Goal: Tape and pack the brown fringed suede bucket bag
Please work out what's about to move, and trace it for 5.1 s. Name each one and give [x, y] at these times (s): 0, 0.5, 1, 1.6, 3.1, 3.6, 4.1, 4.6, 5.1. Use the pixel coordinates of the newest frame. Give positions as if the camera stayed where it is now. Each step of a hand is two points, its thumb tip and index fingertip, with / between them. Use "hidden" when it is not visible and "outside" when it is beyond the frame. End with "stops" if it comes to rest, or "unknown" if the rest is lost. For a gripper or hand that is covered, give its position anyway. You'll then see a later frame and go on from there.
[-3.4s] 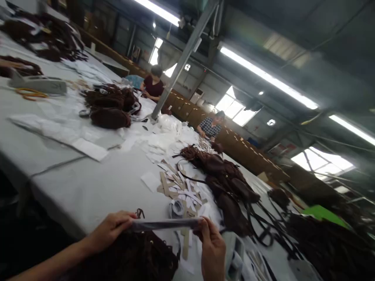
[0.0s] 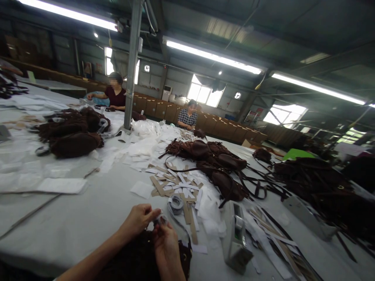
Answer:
tissue-wrapped bag strap: [161, 221] [160, 215] [161, 216] [161, 224] [161, 215] [162, 211] [165, 213] [161, 220] [156, 222]
left hand: [160, 209]/[150, 218] [160, 209]/[157, 213] [158, 215]/[163, 218] [160, 217]/[162, 225] [156, 205]/[160, 199] [160, 200]/[162, 200] [161, 204]/[161, 210] [161, 210]/[158, 214] [164, 208]/[157, 221]

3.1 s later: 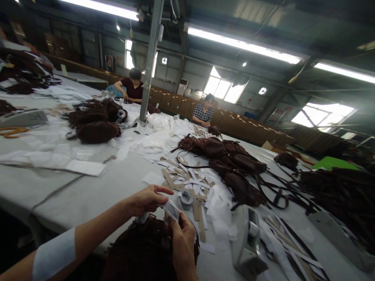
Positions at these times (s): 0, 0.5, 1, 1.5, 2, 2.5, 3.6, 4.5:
tissue-wrapped bag strap: [172, 209] [173, 205] [176, 208] [172, 214] [167, 214] [157, 223] [163, 217] [170, 213]
left hand: [168, 198]/[171, 192] [172, 194]/[173, 194] [172, 198]/[172, 204] [172, 204]/[169, 207] [176, 203]/[168, 214] [174, 210]/[173, 208] [163, 219]/[172, 199] [170, 209]/[169, 220]
right hand: [171, 214]/[169, 208] [173, 209]/[175, 203] [174, 210]/[178, 203] [172, 214]/[174, 205] [168, 220]/[171, 204] [159, 227]/[162, 212] [152, 224]/[160, 209] [162, 221]/[169, 212]

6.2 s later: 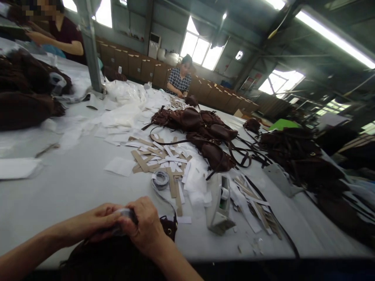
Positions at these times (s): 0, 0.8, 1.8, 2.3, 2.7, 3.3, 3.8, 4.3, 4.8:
tissue-wrapped bag strap: [124, 219] [109, 212] [122, 198] [121, 201] [126, 208] [129, 209] [129, 211] [121, 212] [128, 210]
brown and white cardboard strip: [184, 220] [176, 223] [153, 209] [128, 211] [131, 217] [133, 220] [134, 221] [151, 206] [144, 211]
left hand: [122, 215]/[121, 227] [105, 208]/[116, 208] [119, 191]/[122, 205] [118, 200]/[120, 208] [123, 211]/[129, 203] [122, 216]/[132, 199] [122, 217]/[130, 203] [115, 210]/[126, 197] [120, 214]/[128, 201]
right hand: [120, 222]/[124, 212] [178, 225]/[173, 220] [157, 210]/[156, 214] [129, 209]/[127, 219] [130, 209]/[138, 202] [132, 215]/[142, 198] [133, 217]/[134, 206] [146, 216]/[151, 196] [133, 211]/[131, 205]

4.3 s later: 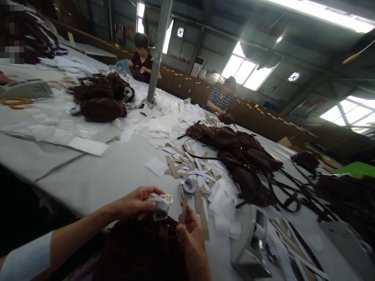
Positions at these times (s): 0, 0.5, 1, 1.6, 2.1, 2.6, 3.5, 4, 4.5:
tissue-wrapped bag strap: [161, 208] [165, 208] [161, 214] [178, 191] [172, 201] [171, 200] [178, 191] [180, 193] [177, 199]
brown and white cardboard strip: [184, 213] [177, 215] [176, 211] [195, 198] [191, 207] [200, 198] [197, 195] [200, 198] [187, 206]
left hand: [159, 204]/[164, 197] [162, 209]/[165, 201] [160, 203]/[166, 199] [172, 199]/[167, 205] [159, 210]/[160, 211] [147, 203]/[149, 205] [172, 196]/[162, 198] [175, 191]/[171, 200] [180, 198]/[178, 197]
right hand: [181, 221]/[183, 203] [168, 211]/[167, 205] [163, 216]/[163, 205] [189, 197]/[190, 188] [188, 207]/[186, 212] [198, 200]/[190, 196] [190, 196]/[187, 203] [184, 191]/[181, 193] [173, 197]/[176, 202]

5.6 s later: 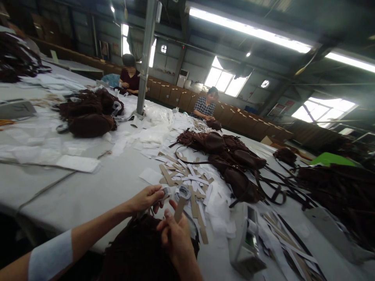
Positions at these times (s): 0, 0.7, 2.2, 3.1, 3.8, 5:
tissue-wrapped bag strap: [166, 192] [155, 222] [170, 208] [167, 204] [168, 216] [169, 224]
brown and white cardboard strip: [179, 209] [173, 226] [186, 210] [169, 217] [169, 223] [169, 213]
brown fringed suede bucket bag: [144, 251] [144, 251] [153, 253] [152, 255] [145, 271] [145, 271]
left hand: [167, 194]/[165, 201] [168, 214]/[174, 219] [167, 204]/[175, 210] [165, 198]/[168, 208] [167, 213]/[166, 213] [166, 230]/[170, 202]
right hand: [169, 208]/[173, 200] [166, 212]/[162, 209] [170, 210]/[170, 201] [170, 216]/[169, 210] [169, 218]/[165, 234] [167, 229]/[163, 228]

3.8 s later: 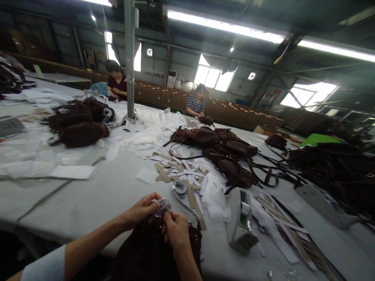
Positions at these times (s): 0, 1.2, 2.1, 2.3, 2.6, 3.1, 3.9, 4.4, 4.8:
tissue-wrapped bag strap: [163, 206] [165, 213] [161, 205] [160, 203] [161, 206] [161, 217] [162, 223] [161, 226] [158, 218]
brown and white cardboard strip: [165, 212] [164, 204] [155, 197] [154, 195] [156, 197] [162, 208] [163, 217] [161, 219] [158, 215]
left hand: [161, 203]/[162, 203] [162, 217]/[165, 193] [159, 207]/[162, 208] [161, 204]/[161, 208] [161, 207]/[158, 213] [163, 222]/[159, 224] [157, 232]/[158, 232] [156, 234]/[154, 233] [152, 227]/[147, 227]
right hand: [164, 208]/[162, 223] [163, 218]/[161, 218] [162, 211]/[159, 209] [162, 213]/[165, 206] [169, 221]/[160, 214] [164, 216]/[165, 217] [166, 219]/[164, 223] [167, 220]/[167, 227] [165, 215]/[163, 222]

